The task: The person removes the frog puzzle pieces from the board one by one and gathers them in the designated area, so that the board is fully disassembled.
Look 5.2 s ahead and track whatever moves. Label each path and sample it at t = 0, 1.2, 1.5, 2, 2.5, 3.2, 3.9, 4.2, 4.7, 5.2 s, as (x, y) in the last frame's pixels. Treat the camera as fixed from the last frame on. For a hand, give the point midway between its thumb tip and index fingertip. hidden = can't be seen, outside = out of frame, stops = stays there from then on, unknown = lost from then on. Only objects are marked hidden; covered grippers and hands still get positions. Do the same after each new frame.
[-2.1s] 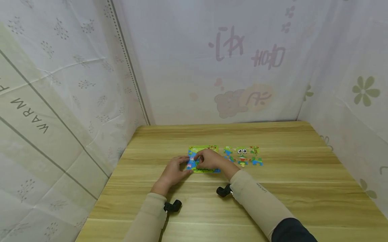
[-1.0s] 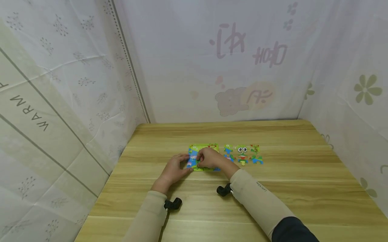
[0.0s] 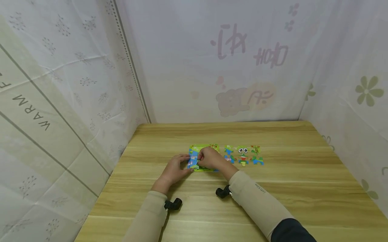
blue and green corner puzzle piece with frog's left-side foot: (195, 164) (202, 165) (209, 165) (217, 167) (223, 170) (228, 172) stops
right hand: (194, 164) (201, 161) (208, 162) (216, 164) (222, 169) (228, 171) stops

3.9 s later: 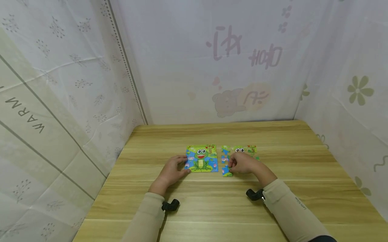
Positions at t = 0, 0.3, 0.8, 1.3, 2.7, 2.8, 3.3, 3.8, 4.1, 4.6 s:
right hand: (227, 171) (227, 171) (227, 171) (227, 171) (212, 162) (211, 162) (204, 162) (198, 163) (197, 165) (197, 167)

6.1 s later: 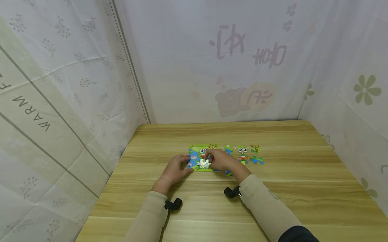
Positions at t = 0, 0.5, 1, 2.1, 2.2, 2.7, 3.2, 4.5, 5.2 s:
green frog belly puzzle piece: (204, 163) (204, 163) (204, 163) (213, 162) (215, 162) (226, 163) (235, 165) (245, 168) (245, 169)
right hand: (203, 165) (204, 164) (203, 164) (214, 162) (216, 162) (226, 163) (237, 165) (247, 170) (247, 170)

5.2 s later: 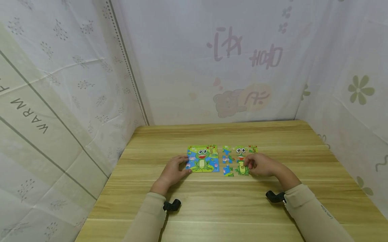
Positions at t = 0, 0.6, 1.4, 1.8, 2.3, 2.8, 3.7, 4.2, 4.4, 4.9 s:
right hand: (245, 170) (245, 171) (245, 170) (242, 167) (235, 164) (227, 161) (215, 161) (210, 162) (209, 163) (206, 165)

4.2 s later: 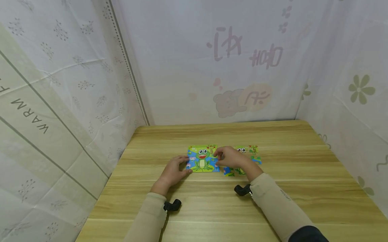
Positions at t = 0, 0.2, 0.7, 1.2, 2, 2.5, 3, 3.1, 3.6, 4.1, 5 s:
blue and green corner puzzle piece with lily pad edge: (213, 165) (213, 165) (212, 165) (213, 165) (213, 165) (212, 165) (213, 163) (214, 163) (222, 163) (230, 163) (250, 168)
right hand: (211, 162) (209, 163) (206, 165) (208, 166) (210, 166) (210, 164) (211, 161) (213, 160) (222, 160) (229, 160) (250, 165)

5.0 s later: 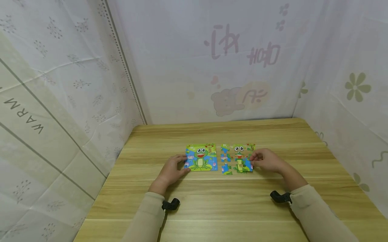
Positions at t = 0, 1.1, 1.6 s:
blue and green corner puzzle piece with lily pad edge: (248, 166) (256, 169) (257, 170)
right hand: (248, 163) (256, 167) (256, 167)

